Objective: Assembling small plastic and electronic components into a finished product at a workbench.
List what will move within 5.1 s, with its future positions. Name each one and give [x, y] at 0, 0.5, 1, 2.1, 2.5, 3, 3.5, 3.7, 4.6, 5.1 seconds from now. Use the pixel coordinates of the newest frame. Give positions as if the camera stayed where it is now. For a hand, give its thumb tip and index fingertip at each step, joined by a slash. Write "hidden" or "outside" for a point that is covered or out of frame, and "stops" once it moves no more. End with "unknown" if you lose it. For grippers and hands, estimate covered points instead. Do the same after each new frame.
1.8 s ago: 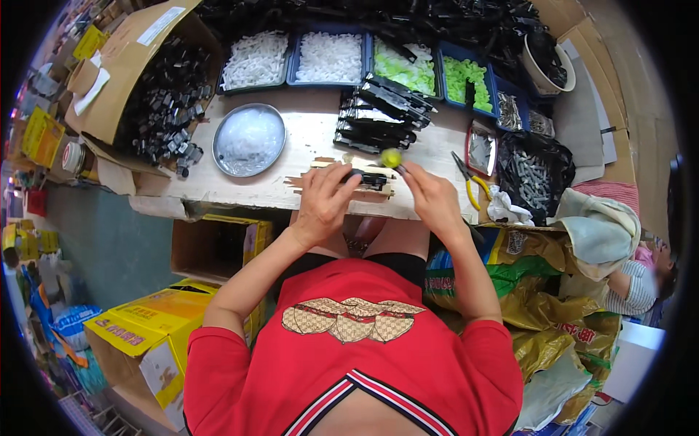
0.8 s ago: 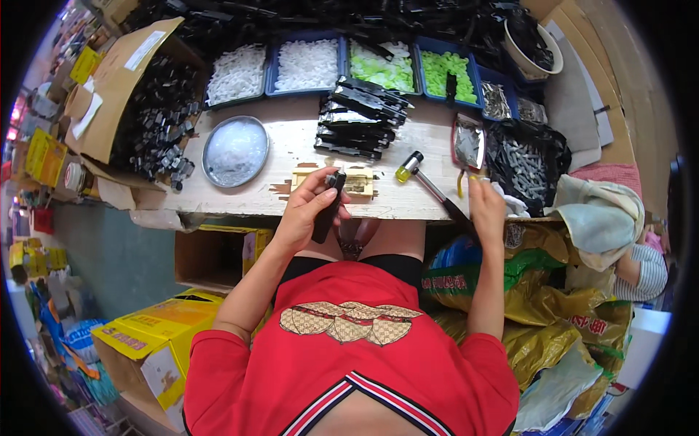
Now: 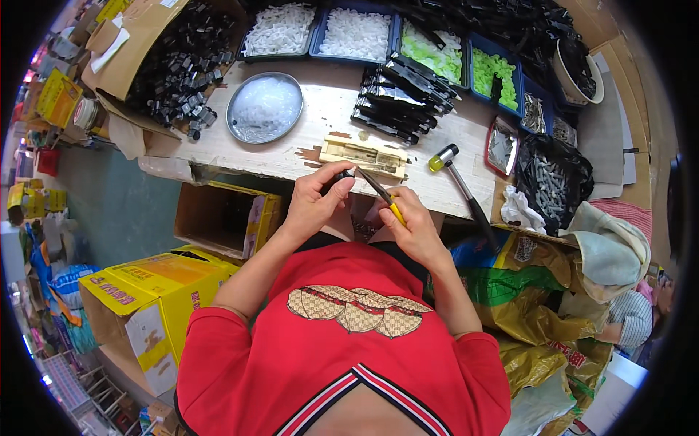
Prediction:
yellow-handled needle-nose pliers: [386, 197] [375, 199] [366, 212] [400, 211] [414, 191] [405, 172] [369, 192] [344, 194] [373, 199] [369, 197]
long black plastic lighter body: [334, 183] [335, 186] [311, 223] hidden hidden hidden hidden hidden hidden hidden
long black plastic lighter body: hidden hidden hidden [427, 80] [379, 55] [357, 154] [312, 201] [300, 210] [314, 203] [314, 199]
left hand: [349, 180]/[354, 166] [349, 185]/[345, 168] [329, 199]/[339, 205] [423, 109]/[439, 95] [385, 69]/[391, 43] [372, 155]/[371, 140] [330, 177]/[341, 184] [310, 186]/[323, 193] [333, 179]/[337, 177] [321, 168]/[336, 169]
right hand: [383, 213]/[385, 208] [371, 216]/[378, 206] [368, 225]/[376, 216] [396, 225]/[404, 218] [404, 205]/[410, 199] [396, 187]/[403, 176] [368, 207]/[377, 199] [349, 211]/[357, 202] [371, 210]/[382, 208] [368, 214]/[377, 209]

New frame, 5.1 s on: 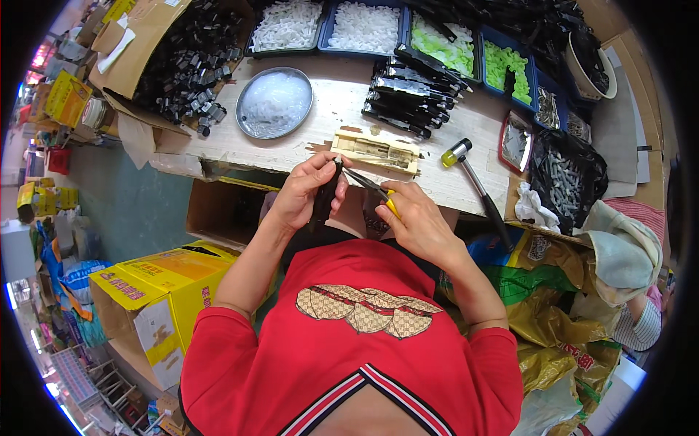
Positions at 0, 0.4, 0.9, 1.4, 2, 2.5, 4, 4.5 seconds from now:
yellow-handled needle-nose pliers: [381, 193] [379, 193] [381, 201] [384, 194] [380, 192] [397, 195] [394, 187] [370, 186]
long black plastic lighter body: [325, 194] [323, 190] [325, 184] [331, 178] [258, 203] hidden hidden hidden
long black plastic lighter body: hidden hidden hidden hidden hidden [439, 72] [329, 194] [271, 213]
left hand: [332, 163]/[347, 164] [336, 171]/[344, 161] [338, 176]/[344, 168] [347, 180]/[352, 165] [267, 209]/[262, 190] [438, 80]/[450, 65] [352, 169]/[360, 170] [296, 196]/[302, 192]
right hand: [380, 210]/[390, 205] [378, 211]/[386, 203] [380, 215]/[392, 214] [379, 211]/[390, 204] [377, 213]/[388, 204] [395, 214]/[404, 206] [392, 203]/[403, 199] [372, 206]/[383, 194]

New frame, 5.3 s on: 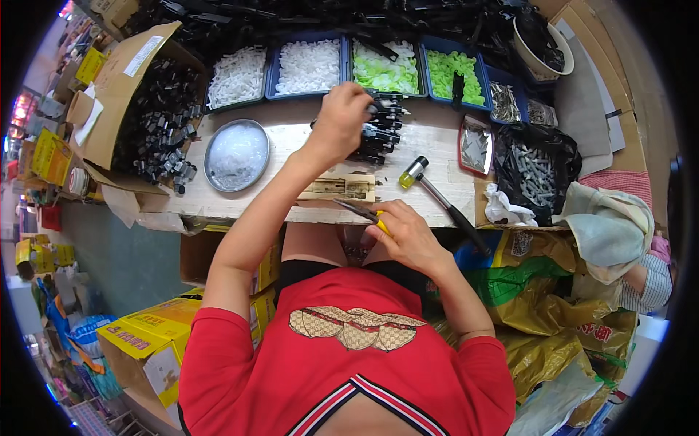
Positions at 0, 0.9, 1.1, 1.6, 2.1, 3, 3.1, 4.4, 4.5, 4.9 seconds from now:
yellow-handled needle-nose pliers: [369, 217] [350, 199] [350, 212] [333, 220] [367, 219] [347, 196] [347, 196] [338, 218] [347, 217] [372, 194]
long black plastic lighter body: [358, 107] [298, 192] [286, 230] hidden hidden hidden hidden hidden hidden hidden
long black plastic lighter body: hidden hidden hidden hidden [374, 101] [288, 188] [287, 189] hidden hidden hidden
left hand: [359, 115]/[367, 101] [309, 188]/[312, 177] [300, 201]/[311, 200] [229, 254]/[217, 235] [376, 117]/[379, 101] [302, 184]/[302, 171] [303, 185]/[303, 172] [343, 113]/[339, 94] [369, 103]/[368, 83] [306, 108]/[310, 89]
right hand: [371, 231]/[380, 222] [347, 215]/[360, 209] [347, 225]/[361, 219] [334, 238]/[341, 224] [365, 233]/[372, 223] [342, 213]/[351, 203] [342, 213]/[351, 204] [342, 233]/[349, 221] [348, 233]/[356, 221] [369, 210]/[374, 201]

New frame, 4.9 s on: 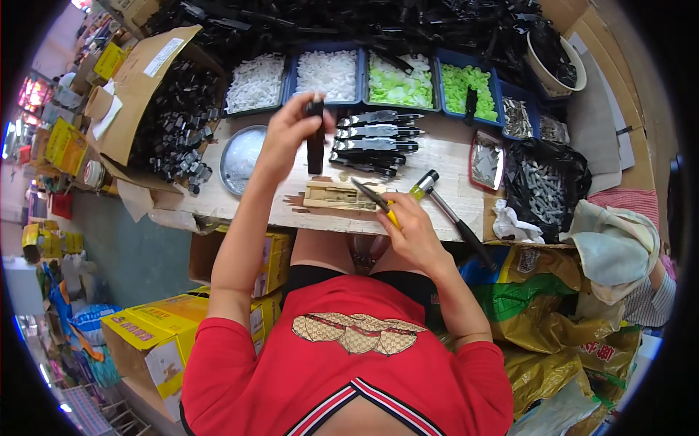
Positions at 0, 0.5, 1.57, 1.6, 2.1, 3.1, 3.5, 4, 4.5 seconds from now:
yellow-handled needle-nose pliers: [383, 205] [364, 206] [331, 231] [334, 229] [391, 216] [365, 207] [348, 226] [367, 208] [397, 204]
long black plastic lighter body: [316, 136] [310, 196] [246, 248] [246, 248] hidden hidden hidden hidden hidden
long black plastic lighter body: hidden hidden hidden hidden [385, 141] [319, 196] [292, 242] hidden hidden
left hand: [323, 118]/[327, 100] [324, 193]/[327, 183] [261, 250]/[263, 240] [243, 253]/[239, 239] [396, 157]/[398, 139] [331, 194]/[329, 184] [300, 218]/[313, 225] [330, 163]/[327, 147] [330, 122]/[331, 103]
right hand: [380, 220]/[385, 212] [362, 220]/[367, 212] [336, 246]/[344, 236] [338, 244]/[346, 234] [386, 232]/[393, 225] [363, 221]/[371, 216] [349, 242]/[358, 234] [364, 223]/[373, 217] [388, 215]/[393, 209]

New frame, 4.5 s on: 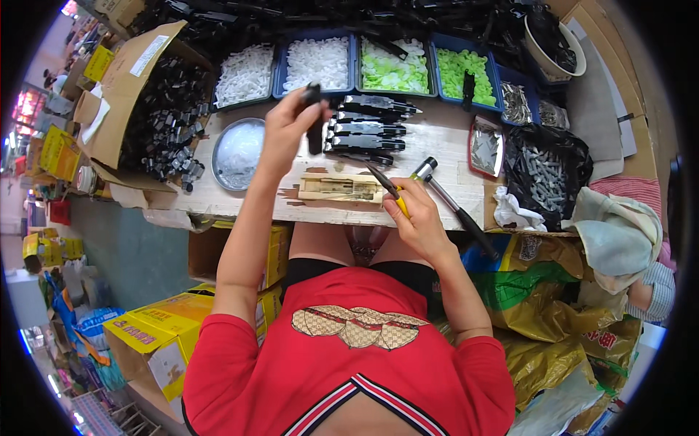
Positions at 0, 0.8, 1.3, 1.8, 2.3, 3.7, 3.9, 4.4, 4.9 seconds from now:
yellow-handled needle-nose pliers: [394, 193] [363, 194] [356, 212] [353, 210] [391, 203] [340, 218] [353, 209] [409, 196] [365, 186]
long black plastic lighter body: [313, 120] [311, 184] [293, 231] hidden hidden hidden hidden hidden hidden
long black plastic lighter body: hidden hidden hidden hidden [386, 96] [279, 244] hidden hidden hidden
long black plastic lighter body: hidden hidden hidden hidden hidden hidden hidden [373, 127] [308, 193]
left hand: [321, 112]/[322, 92] [326, 182]/[322, 167] [310, 203]/[320, 199] [254, 216]/[248, 199] [387, 104]/[388, 91] [288, 224]/[298, 229] [240, 238]/[234, 228] [380, 149]/[386, 135] [315, 170]/[317, 154]
right hand: [385, 205]/[390, 198] [357, 208]/[364, 198] [354, 227]/[366, 220] [351, 228]/[360, 216] [386, 219]/[395, 212] [345, 232]/[354, 221] [353, 226]/[360, 216] [400, 211]/[409, 205] [362, 201]/[370, 191]

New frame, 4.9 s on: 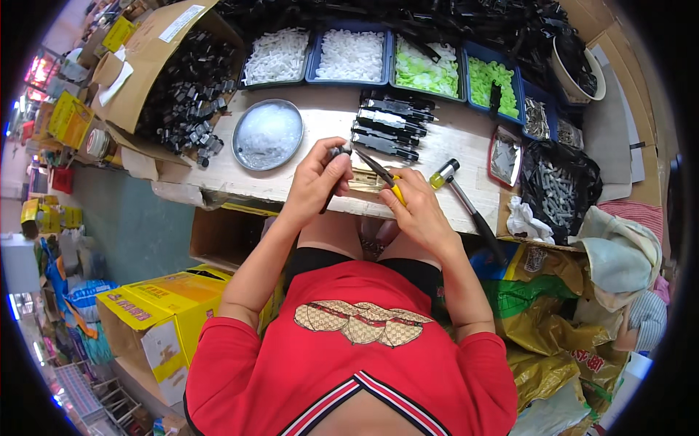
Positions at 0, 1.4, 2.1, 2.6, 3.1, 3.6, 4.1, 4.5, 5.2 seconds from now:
yellow-handled needle-nose pliers: [389, 180] [339, 231] [418, 199] [394, 178] [385, 189] [354, 211] [392, 195] [415, 192] [387, 184]
long black plastic lighter body: [332, 180] [286, 253] hidden hidden hidden hidden hidden hidden hidden
long black plastic lighter body: hidden hidden [388, 148] [331, 174] [344, 173] [292, 231] hidden hidden hidden
long black plastic lighter body: hidden hidden hidden hidden hidden hidden hidden [382, 101] [341, 170]
left hand: [342, 157]/[345, 143] [291, 235]/[303, 237] [394, 157]/[397, 147] [333, 147]/[341, 137] [355, 171]/[351, 157] [308, 212]/[317, 213] [382, 140]/[387, 123] [386, 112]/[388, 102] [356, 169]/[353, 155]
right hand: [385, 194]/[392, 185] [346, 246]/[355, 233] [411, 214]/[422, 210] [389, 192]/[395, 185] [380, 204]/[390, 200] [358, 225]/[366, 214] [388, 211]/[397, 204] [409, 206]/[416, 202] [382, 198]/[390, 196]

